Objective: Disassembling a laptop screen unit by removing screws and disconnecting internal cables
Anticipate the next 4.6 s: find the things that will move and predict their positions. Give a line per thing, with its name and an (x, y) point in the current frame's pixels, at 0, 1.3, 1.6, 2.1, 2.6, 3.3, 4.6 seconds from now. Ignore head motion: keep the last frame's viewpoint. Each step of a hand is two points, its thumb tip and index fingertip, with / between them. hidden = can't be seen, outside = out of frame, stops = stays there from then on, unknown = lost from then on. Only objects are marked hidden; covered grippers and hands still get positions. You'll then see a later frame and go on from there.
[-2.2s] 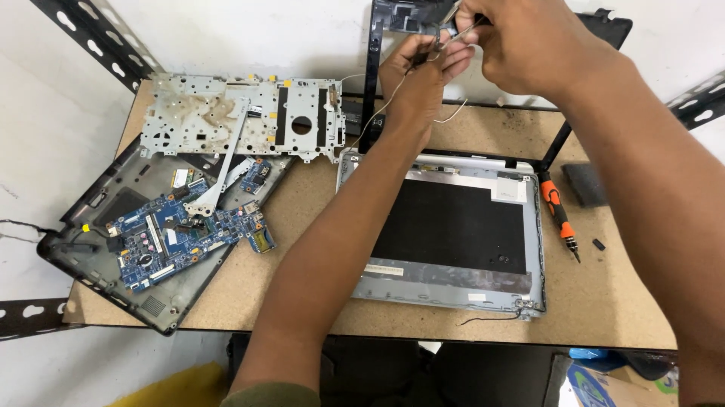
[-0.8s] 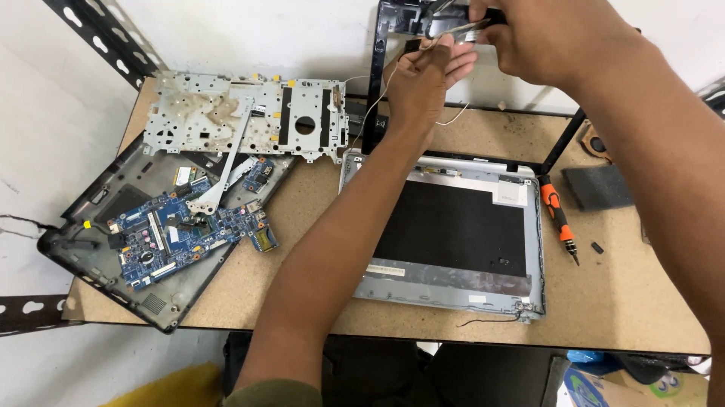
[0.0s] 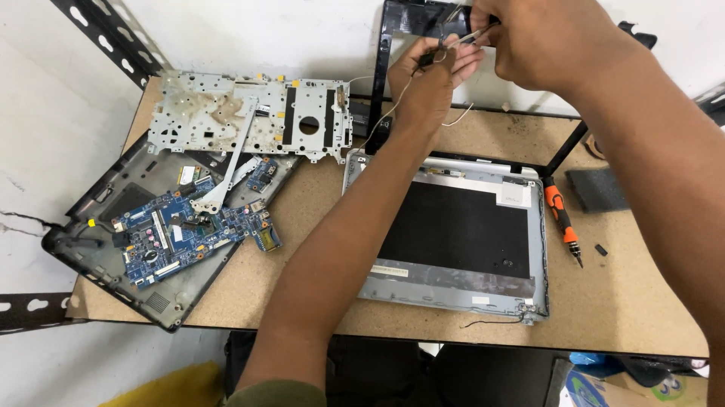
display cable with connector: (457, 43) (464, 47) (468, 49) (468, 54) (476, 53) (482, 109) (453, 214)
left hand: (458, 46)/(460, 40) (466, 57)/(462, 47) (465, 46)/(462, 50) (468, 37)/(461, 56) (463, 51)/(462, 47) (449, 41)/(454, 45) (468, 122)/(476, 111)
right hand: (511, 35)/(506, 46) (513, 37)/(508, 47) (511, 39)/(504, 49) (513, 38)/(499, 42) (514, 45)/(502, 55) (508, 123)/(510, 112) (500, 191)/(506, 195)

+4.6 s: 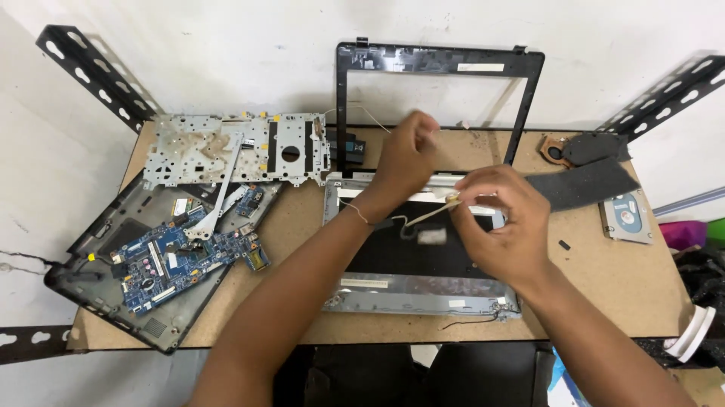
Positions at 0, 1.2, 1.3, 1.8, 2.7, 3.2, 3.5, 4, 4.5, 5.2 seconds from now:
display cable with connector: (417, 218) (423, 204) (424, 202) (408, 202) (408, 202) (407, 201) (407, 201) (409, 202) (407, 202) (406, 226)
left hand: (429, 140)/(436, 130) (407, 200)/(412, 191) (402, 199)/(406, 192) (386, 192)/(390, 188) (385, 192)/(387, 191) (382, 188)/(385, 185) (383, 189)/(386, 187) (385, 191)/(388, 192) (383, 190)/(386, 187) (390, 211)/(378, 228)
right hand: (454, 195)/(459, 198) (482, 273)/(477, 258) (477, 274)/(471, 260) (477, 271)/(463, 270) (541, 253)/(535, 258) (528, 249)/(525, 251) (528, 252)/(523, 252) (532, 256)/(524, 251) (477, 266)/(473, 262) (555, 278)/(546, 273)

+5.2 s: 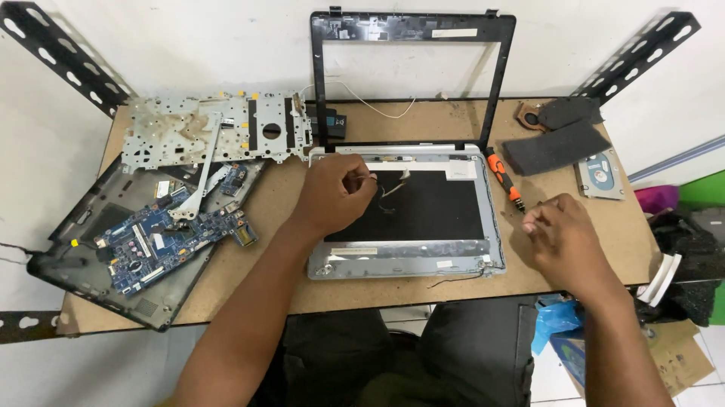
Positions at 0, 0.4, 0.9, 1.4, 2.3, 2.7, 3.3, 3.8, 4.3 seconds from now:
display cable with connector: (389, 190) (356, 150) (319, 132) (296, 104) (295, 105) hidden hidden hidden hidden
gray laptop screen lid: (406, 211) (406, 211) (406, 211) (404, 212) (416, 212) (427, 173) (398, 145) (384, 141) (383, 132)
left hand: (373, 176)/(361, 194) (335, 135)/(333, 166) (303, 132)/(318, 128) (292, 114)/(307, 115) (304, 124)/(315, 113) (277, 117)/(286, 103) (272, 120)/(292, 125) (260, 107)/(284, 124) (264, 114)/(263, 147)
right hand: (534, 235)/(525, 231) (538, 244)/(531, 240) (527, 241)/(525, 236) (490, 240)/(498, 226) (520, 223)/(511, 209) (539, 193)/(538, 180) (504, 175)/(507, 164) (514, 174)/(516, 156) (551, 165)/(548, 147)

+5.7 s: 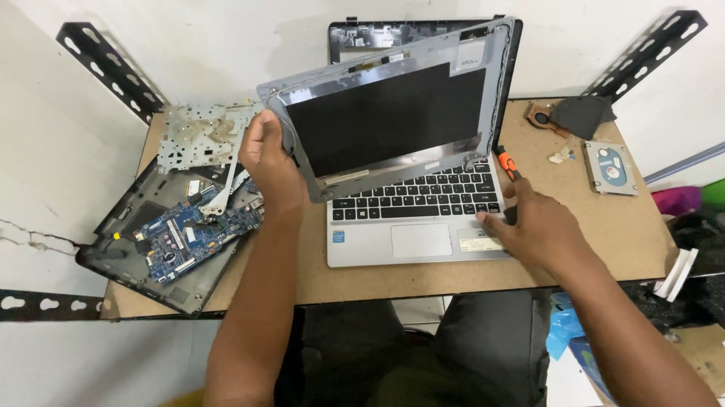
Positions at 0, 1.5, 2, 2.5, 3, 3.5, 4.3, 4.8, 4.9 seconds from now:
gray laptop screen lid: (385, 113) (346, 92) (344, 100) (356, 120) (413, 171) (448, 144) (442, 146) (438, 148) (434, 142)
silver laptop keyboard palmrest: (417, 213) (568, 186) (569, 143) (570, 92) (315, 87) (190, 157) (198, 182) (191, 187) (191, 187)
dark gray foam cloth: (511, 214) (710, 243) (694, 217) (678, 189) (473, 114) (278, 118) (283, 149) (258, 82) (249, 57)
left hand: (267, 117)/(287, 131) (230, 117)/(247, 111) (234, 123)/(252, 122) (256, 117)/(274, 117) (296, 126)/(304, 124) (329, 133)/(329, 123) (275, 157)/(270, 158) (332, 125)/(321, 136) (332, 126)/(320, 140)
right hand: (483, 219)/(506, 198) (678, 191)/(681, 186) unknown

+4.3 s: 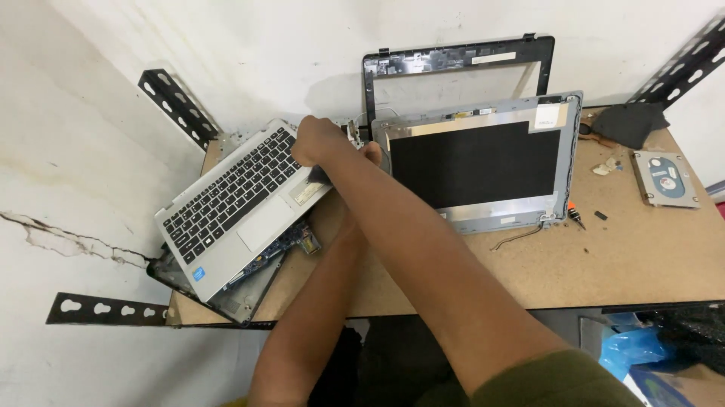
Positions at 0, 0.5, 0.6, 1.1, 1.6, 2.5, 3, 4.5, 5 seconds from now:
gray laptop screen lid: (475, 165) (470, 169) (465, 163) (448, 172) (448, 168) (445, 164) (447, 162) (447, 162) (409, 128)
dark gray foam cloth: (319, 174) (297, 118) (289, 99) (477, 133) (501, 124) (511, 165) (405, 231) (555, 219) (516, 218)
left hand: (312, 180)/(307, 181) (365, 150)/(355, 161) (365, 151)/(354, 165) (358, 142)/(368, 145) (356, 142)/(366, 146) (344, 144)/(355, 145) (342, 146)/(353, 145) (343, 143)/(355, 145) (304, 142)/(319, 141)
right hand: (303, 147)/(310, 149) (281, 110)/(288, 100) (279, 96)/(290, 97) (521, 93)/(504, 107) (498, 146)/(517, 108) (504, 185)/(522, 177) (412, 244)/(394, 232) (535, 214)/(546, 215) (521, 232)/(502, 205)

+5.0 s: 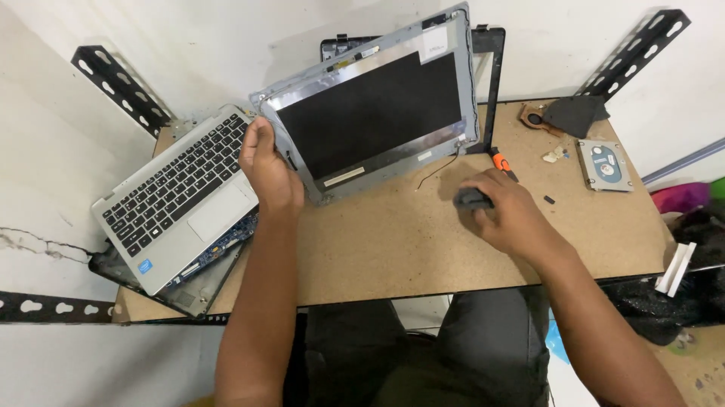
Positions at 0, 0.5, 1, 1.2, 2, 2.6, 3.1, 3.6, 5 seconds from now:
gray laptop screen lid: (369, 111) (353, 102) (356, 108) (361, 111) (364, 113) (363, 114) (362, 116) (365, 116) (360, 112)
dark gray foam cloth: (472, 199) (388, 195) (482, 251) (527, 241) (565, 234) (529, 223) (527, 212) (520, 189) (516, 183)
orange and black screwdriver: (504, 167) (504, 167) (504, 167) (504, 167) (504, 167) (504, 167) (504, 167) (513, 155) (507, 149)
left hand: (262, 123)/(278, 122) (249, 123)/(264, 116) (257, 124)/(272, 129) (261, 123)/(274, 118) (266, 121)/(280, 115) (264, 124)/(278, 122) (266, 129)/(278, 126) (269, 124)/(281, 120) (265, 126)/(277, 142)
right hand: (478, 213)/(460, 187) (401, 195)/(380, 190) (507, 274)/(472, 260) (542, 262)/(519, 238) (543, 236)/(537, 231) (515, 219)/(510, 209) (513, 209)/(507, 203) (509, 187)/(505, 181) (499, 183)/(510, 172)

